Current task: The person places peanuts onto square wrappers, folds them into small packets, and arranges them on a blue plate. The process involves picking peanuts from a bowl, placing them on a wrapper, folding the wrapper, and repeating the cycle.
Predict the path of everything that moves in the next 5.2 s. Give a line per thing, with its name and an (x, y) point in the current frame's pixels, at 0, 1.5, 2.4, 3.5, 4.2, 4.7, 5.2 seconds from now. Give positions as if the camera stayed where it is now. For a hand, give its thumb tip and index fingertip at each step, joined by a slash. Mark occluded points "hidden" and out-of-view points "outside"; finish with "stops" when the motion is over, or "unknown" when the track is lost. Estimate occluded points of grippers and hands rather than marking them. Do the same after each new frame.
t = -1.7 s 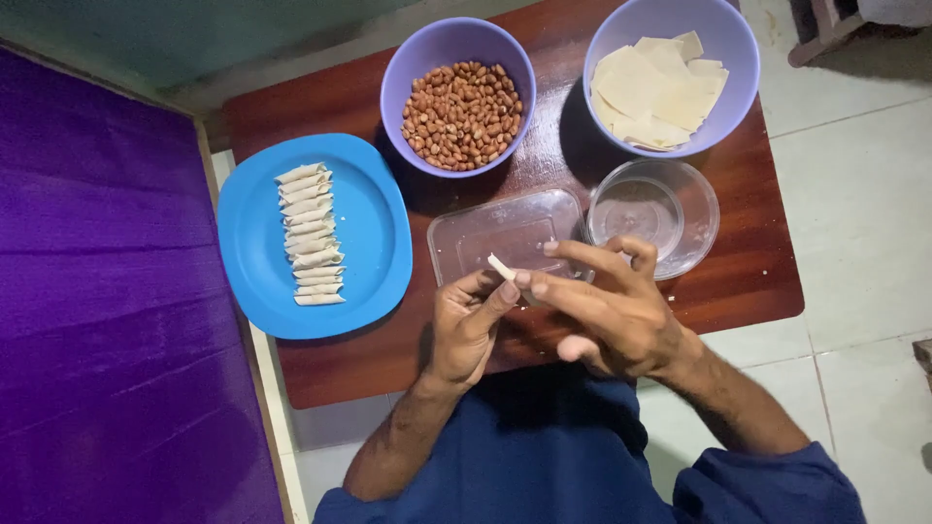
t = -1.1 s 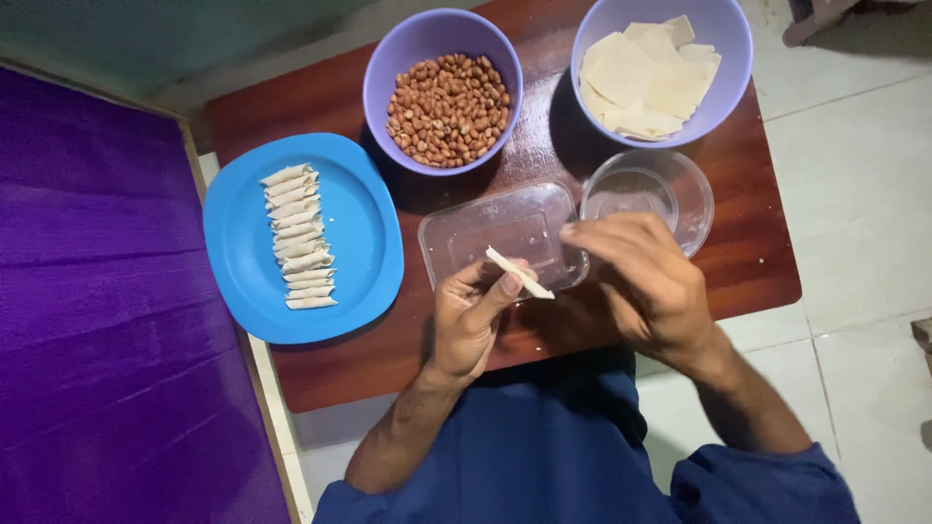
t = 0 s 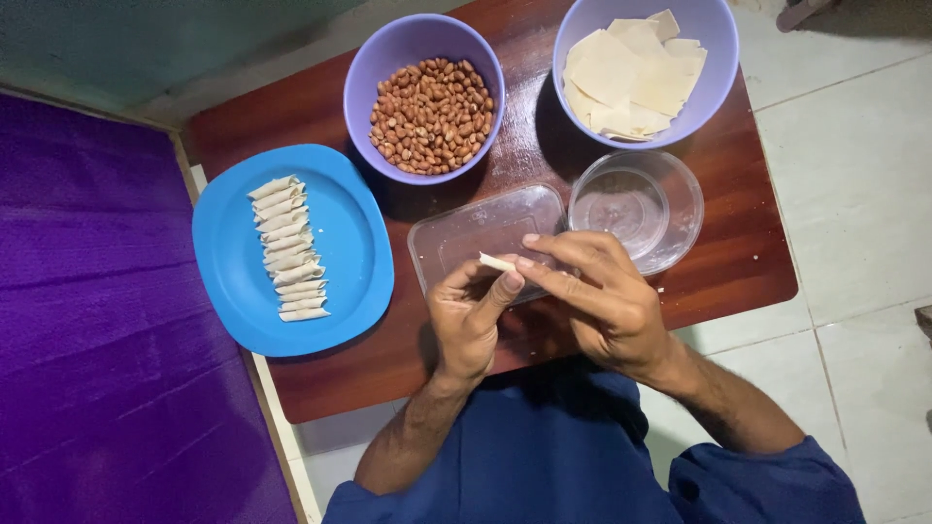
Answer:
rolled wrapper packet: (511, 268) (463, 324) (462, 325) (459, 304) (456, 297) (459, 298) (465, 300)
left hand: (519, 271)/(514, 261) (491, 337)/(478, 320) (485, 340)/(475, 316) (484, 307)/(456, 273) (479, 301)/(447, 265) (488, 310)/(454, 268) (483, 303)/(466, 286)
right hand: (551, 281)/(522, 267) (485, 319)/(489, 310) (477, 327)/(483, 304) (497, 343)/(491, 311) (486, 312)/(477, 302) (490, 312)/(490, 298) (502, 309)/(506, 280)

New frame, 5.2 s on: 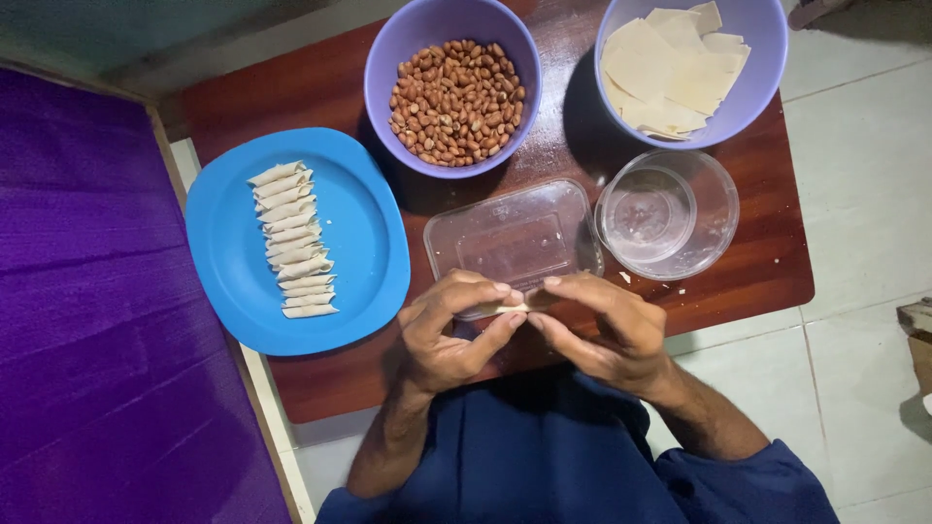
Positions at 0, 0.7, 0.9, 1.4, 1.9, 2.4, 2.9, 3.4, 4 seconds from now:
rolled wrapper packet: (510, 309) (460, 324) (416, 338) (346, 337) (296, 295) (300, 273) (297, 270) (294, 240) (294, 240)
left hand: (524, 310)/(508, 292) (461, 329)/(447, 320) (406, 345)/(393, 338) (319, 343)/(311, 338) (266, 312)/(248, 300) (253, 293)/(254, 288) (251, 290)/(255, 289) (270, 301)/(272, 301) (435, 224)/(449, 205)
right hand: (539, 315)/(547, 285) (479, 321)/(479, 296) (431, 333)/(424, 317) (352, 337)/(338, 320) (312, 294)/(294, 285) (313, 276)/(303, 274) (311, 265)/(308, 264) (343, 294)/(353, 298) (604, 245)/(581, 229)

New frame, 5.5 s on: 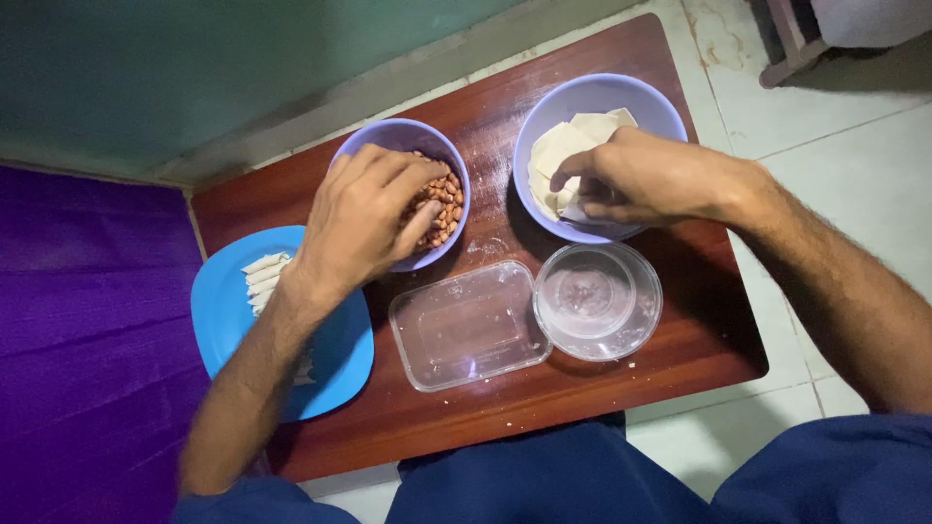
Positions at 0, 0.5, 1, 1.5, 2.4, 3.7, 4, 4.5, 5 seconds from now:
square pale wrapper: hidden (593, 164) (623, 136) (615, 145) (563, 146) (547, 132) (534, 125) (581, 162) (588, 139)
square pale wrapper: hidden hidden hidden hidden hidden hidden (571, 141) (624, 159) (607, 144)
left hand: (434, 207)/(441, 175) (562, 197)/(561, 117) (565, 164)/(563, 140) (599, 155)/(593, 150) (560, 146)/(552, 142) (539, 142)/(533, 140) (528, 133)/(524, 129) (591, 185)/(592, 153) (583, 152)/(570, 161)
right hand: (585, 212)/(568, 200) (605, 140)/(579, 99) (637, 122)/(633, 90) (641, 136)/(631, 99) (621, 156)/(614, 141) (562, 168)/(563, 164) (585, 163)/(567, 136) (640, 133)/(627, 115) (608, 158)/(612, 105)

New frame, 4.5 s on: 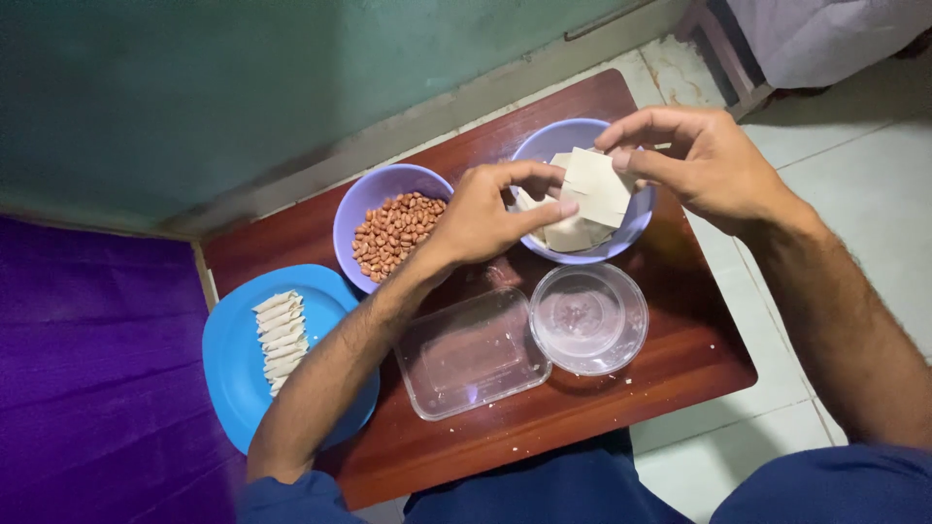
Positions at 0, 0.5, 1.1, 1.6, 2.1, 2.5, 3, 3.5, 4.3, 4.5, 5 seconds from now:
square pale wrapper: (562, 189) (567, 169) (538, 169) (547, 180) (551, 185) hidden hidden hidden hidden hidden hidden
square pale wrapper: (599, 185) (582, 172) (573, 181) hidden hidden hidden hidden hidden hidden hidden hidden
left hand: (572, 208)/(571, 182) (562, 180)/(552, 189) (528, 179)/(525, 178) (540, 189)/(537, 186) (554, 190)/(543, 190) (539, 200)/(542, 185) (544, 200)/(539, 186) (546, 198)/(541, 188) (546, 219)/(545, 198) (547, 216)/(544, 198) (553, 202)/(549, 171)
right hand: (610, 163)/(598, 148) (584, 185)/(584, 141) (593, 196)/(591, 188) (603, 158)/(613, 157) (615, 177)/(588, 171) (600, 189)/(602, 194) (591, 171)/(591, 171) (583, 170)/(587, 174) (584, 184)/(587, 183) (578, 181)/(579, 178) (595, 167)/(593, 165)

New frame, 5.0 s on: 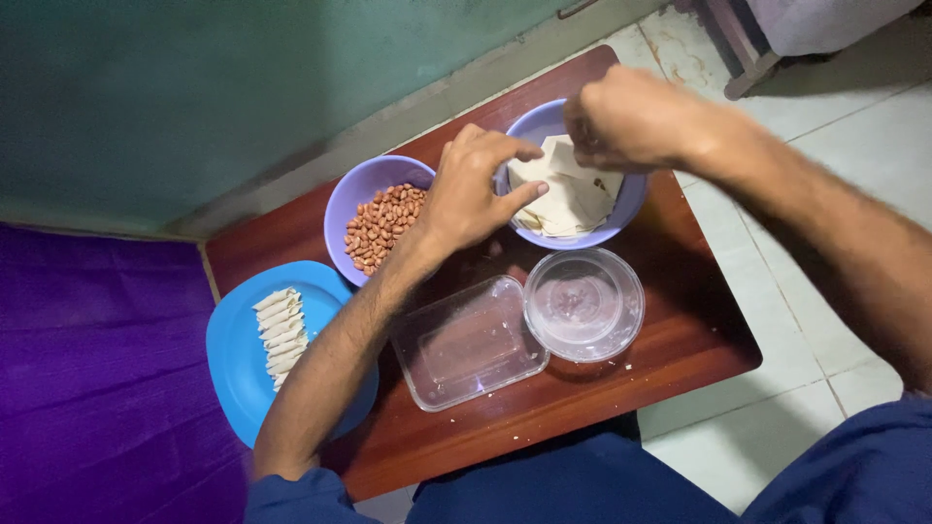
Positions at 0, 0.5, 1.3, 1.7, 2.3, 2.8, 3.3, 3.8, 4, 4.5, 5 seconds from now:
square pale wrapper: (581, 157) (555, 173) hidden hidden hidden hidden hidden hidden hidden hidden hidden
square pale wrapper: hidden hidden hidden hidden hidden hidden hidden hidden (572, 162) (564, 167) (550, 159)
left hand: (545, 188)/(539, 156) (547, 178)/(540, 177) (523, 187)/(518, 170) (526, 185)/(518, 172) (529, 183)/(520, 170) (529, 187)/(520, 174) (531, 186)/(524, 172) (532, 183)/(527, 170) (540, 179)/(532, 162) (566, 177)/(567, 156) (539, 145)/(554, 144)
right hand: (588, 150)/(586, 148) (572, 166)/(551, 144) (579, 166)/(574, 167) (582, 166)/(574, 161) (574, 163)/(565, 154) (571, 158)/(575, 159) (577, 176)/(568, 164) (579, 170)/(573, 159) (588, 177)/(594, 154) (584, 173)/(578, 133) (568, 155)/(572, 143)

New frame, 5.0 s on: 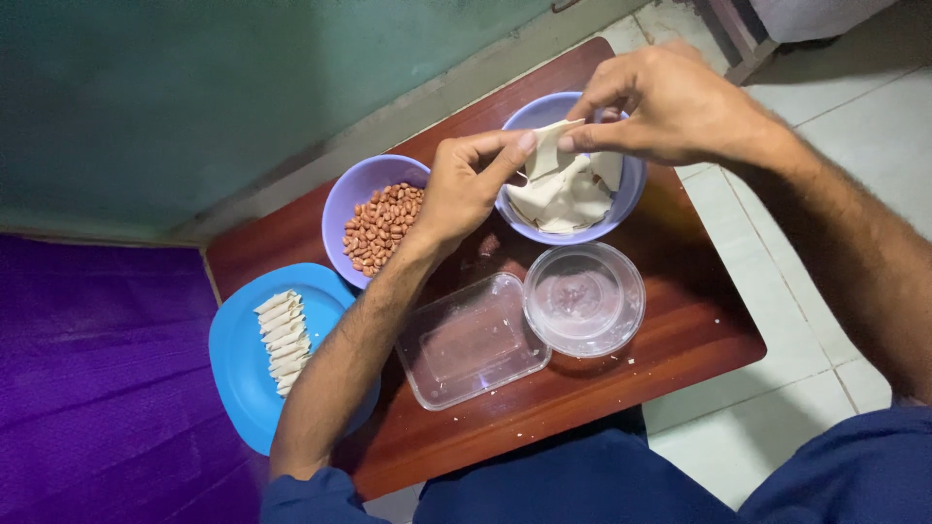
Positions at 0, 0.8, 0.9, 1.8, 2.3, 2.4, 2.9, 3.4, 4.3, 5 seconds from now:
square pale wrapper: (545, 154) (522, 159) (519, 162) (506, 163) (511, 171) (512, 171) (514, 179) (513, 180) hidden hidden
square pale wrapper: (558, 144) (620, 109) (620, 119) (612, 140) (579, 162) hidden hidden hidden hidden hidden
square pale wrapper: hidden hidden hidden hidden hidden hidden hidden hidden (566, 156) (543, 212)
left hand: (533, 141)/(548, 139) (498, 134)/(497, 137) (495, 134)/(495, 137) (513, 162)/(494, 122) (525, 167)/(515, 130) (528, 167)/(520, 131) (531, 173)/(521, 131) (530, 173)/(520, 131) (564, 196)/(541, 115) (515, 200)/(528, 234)
right hand: (563, 150)/(567, 138) (624, 93)/(627, 68) (624, 106)/(620, 77) (605, 119)/(606, 115) (587, 155)/(586, 155) (579, 163)/(589, 158) (577, 160)/(576, 161) (571, 154)/(574, 161) (599, 158)/(572, 134) (542, 184)/(541, 190)

